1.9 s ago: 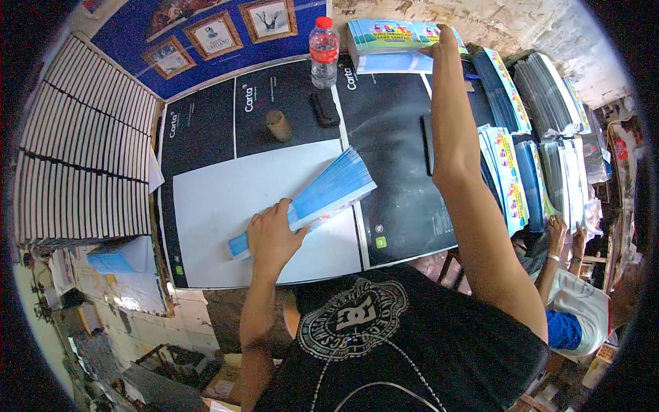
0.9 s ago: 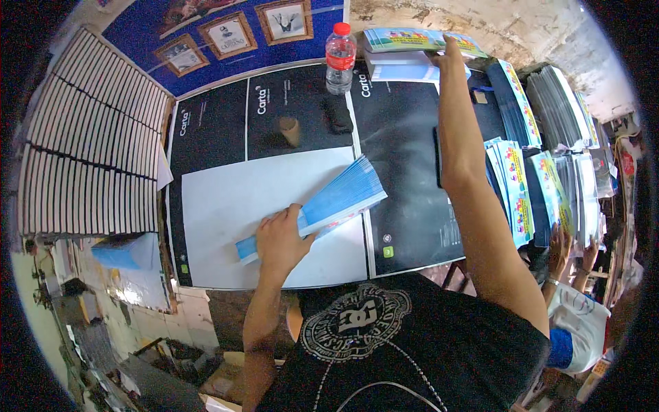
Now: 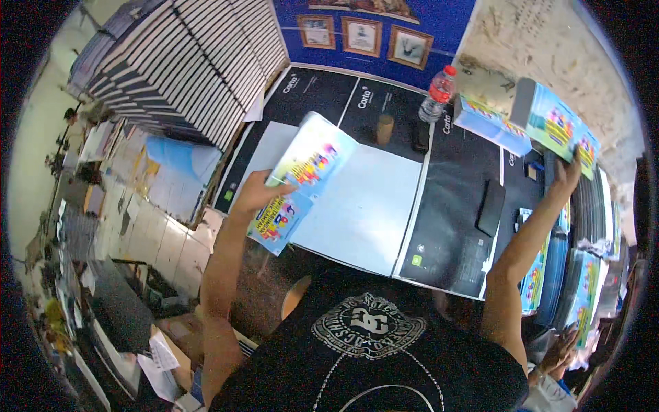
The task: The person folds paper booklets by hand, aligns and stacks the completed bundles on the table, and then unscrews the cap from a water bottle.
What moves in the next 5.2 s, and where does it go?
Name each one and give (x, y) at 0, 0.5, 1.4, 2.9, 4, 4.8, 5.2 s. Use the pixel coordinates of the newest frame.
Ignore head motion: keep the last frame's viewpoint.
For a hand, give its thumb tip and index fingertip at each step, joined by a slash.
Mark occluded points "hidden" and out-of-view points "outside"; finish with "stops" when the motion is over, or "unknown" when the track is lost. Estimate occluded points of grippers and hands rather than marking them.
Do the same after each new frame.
bundle of blue printed booklets: (299, 180) (303, 108) (329, 71) stops
bundle of blue printed booklets: (556, 126) (580, 163) (473, 224) (408, 205) (313, 238) (289, 224) (380, 212)
black smartphone: (490, 207) (490, 207) (490, 207) (490, 207) (356, 187) (281, 148) (281, 148)
left hand: (298, 195)/(290, 183) (296, 98)/(299, 101) (376, 132)/(385, 143) (373, 215)/(371, 189) (237, 276)/(231, 263) (242, 268)/(237, 257) (331, 217)/(332, 204)
right hand: (578, 143)/(572, 134) (601, 192)/(596, 179) (501, 237)/(497, 228) (418, 220)/(422, 193) (345, 192)/(352, 154) (291, 266)/(260, 202) (417, 244)/(422, 202)

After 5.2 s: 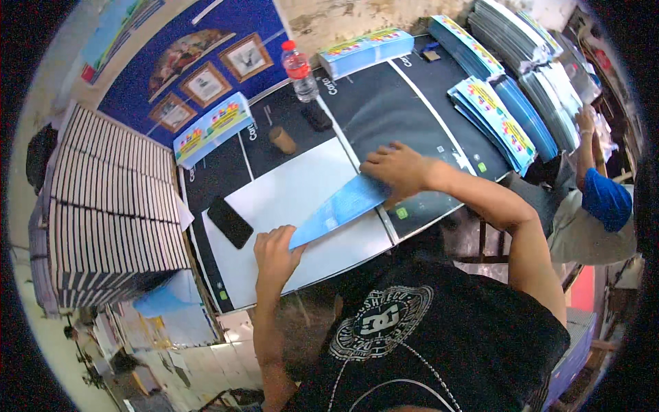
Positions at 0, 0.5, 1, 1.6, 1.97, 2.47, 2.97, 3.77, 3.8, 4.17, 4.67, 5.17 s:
bundle of blue printed booklets: (213, 128) (213, 128) (213, 128) (213, 128) (213, 128) (213, 128) (213, 128) (213, 128) (213, 128) (213, 128) (217, 139) (180, 137)
bundle of blue printed booklets: (335, 209) (335, 208) (347, 217) (343, 218) (392, 87) (383, 85) (387, 73) (393, 73) stops
left hand: (305, 244)/(296, 234) (296, 260)/(260, 247) (307, 268)/(275, 256) (306, 260)/(274, 252) (315, 238)/(291, 227) (346, 161)/(342, 154) (350, 82)/(357, 89) (376, 154)/(384, 146) (366, 174)/(376, 159) (209, 140)/(214, 147) (205, 138)/(201, 141) (173, 143)/(163, 149)
right hand: (390, 204)/(364, 168) (383, 204)/(385, 160) (410, 220)/(382, 166) (362, 226)/(343, 204) (403, 96)/(405, 93) (383, 79)/(391, 93) (406, 63)/(405, 79) (419, 96)/(405, 99) (417, 102)/(403, 103) (382, 172)/(382, 159) (380, 175)/(383, 166) (377, 171)/(383, 165)

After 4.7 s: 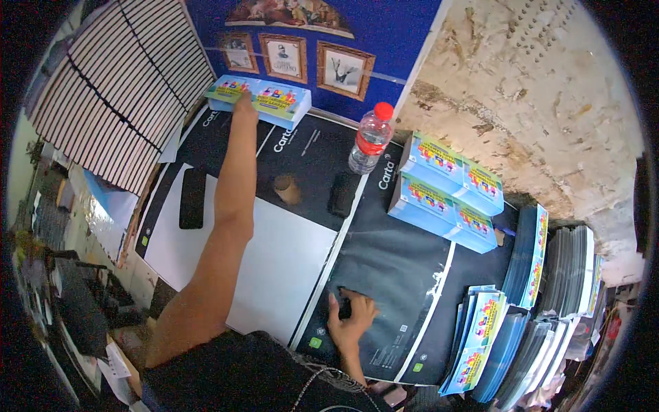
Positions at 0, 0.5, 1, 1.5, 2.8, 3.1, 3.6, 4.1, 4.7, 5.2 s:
bundle of blue printed booklets: (258, 100) (207, 84) (257, 396) (325, 325) (402, 362) (424, 310) (466, 213) (448, 202) (454, 205) (456, 209)
left hand: (249, 90)/(246, 88) (200, 81)/(192, 74) (241, 299)/(246, 263) (308, 302)/(317, 275) (273, 281)/(295, 228) (351, 265)/(352, 249) (415, 184)/(405, 188) (406, 184)/(381, 185) (405, 176)/(395, 166) (397, 185)/(397, 177)
right hand: (335, 298)/(346, 293) (336, 293)/(347, 292) (383, 335)/(387, 324) (396, 366)/(397, 360) (416, 345)/(420, 327) (464, 312)/(461, 298) (494, 213)/(493, 218) (478, 206)/(487, 222) (510, 250)/(498, 230) (505, 251)/(493, 231)

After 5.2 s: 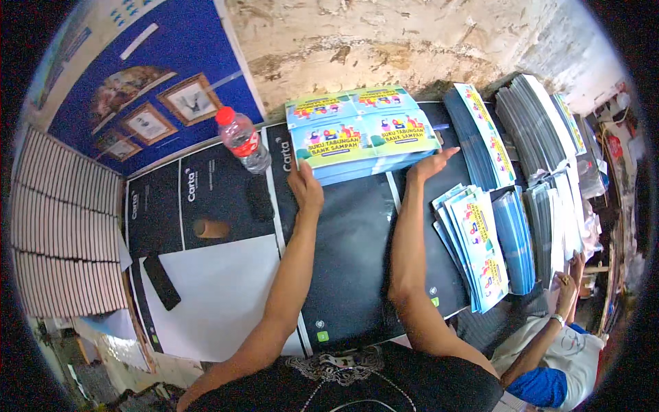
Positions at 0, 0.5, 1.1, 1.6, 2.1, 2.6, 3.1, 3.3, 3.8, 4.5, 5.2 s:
bundle of blue printed booklets: (366, 141) (359, 138) (328, 163) stops
brown cardboard tube: (211, 228) (211, 228) (211, 228) (201, 244) (183, 372) (120, 310) (121, 279) (111, 304) stops
small black case: (257, 198) (257, 198) (257, 198) (253, 201) (144, 320) (140, 329) (136, 340) stops
clear water bottle with red label: (244, 142) (244, 142) (244, 142) (244, 142) (244, 142) (244, 142) (244, 140) (230, 153) (238, 389) (203, 368) hidden
red bottle cap: (224, 115) (224, 115) (224, 115) (224, 115) (224, 115) (224, 115) (223, 112) (204, 133) outside (95, 379) (94, 339)
left hand: (296, 159)/(296, 151) (307, 158)/(286, 139) (265, 234)/(216, 228) (209, 244)/(200, 242) (185, 364)/(181, 362) (125, 304)/(121, 305) (125, 269)/(111, 271) (111, 280)/(98, 280) (175, 411)/(211, 390) (134, 334)/(116, 317) (126, 293)/(119, 278)
right hand: (447, 145)/(425, 134) (443, 140)/(427, 131) (452, 158)/(451, 144) (250, 219)/(268, 185) (161, 323)/(152, 300) (251, 189)/(265, 178) (227, 147)/(260, 115) (221, 154)/(250, 124) (257, 406)/(219, 367) (215, 352)/(187, 344) unknown

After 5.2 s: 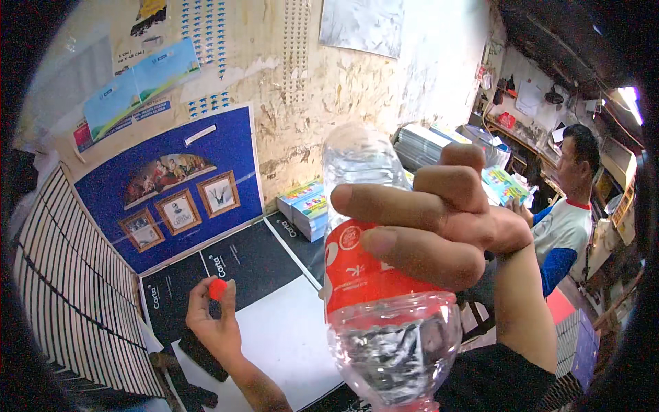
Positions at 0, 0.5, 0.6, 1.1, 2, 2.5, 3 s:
clear water bottle with red label: (379, 268) (429, 210) (418, 195) (443, 172) (436, 167) (428, 174) (396, 207)
left hand: (229, 285)/(215, 281) (238, 277)/(223, 275) (238, 276)/(224, 274) (238, 269)/(225, 266) (233, 272)/(223, 270) (228, 276)/(218, 273) (228, 277)/(218, 273)
right hand: (350, 246)/(374, 245) (384, 165)/(425, 137) (389, 153)/(418, 122) (393, 112)/(441, 59) (386, 164)/(443, 125) (385, 177)/(452, 150) (375, 223)/(412, 201)

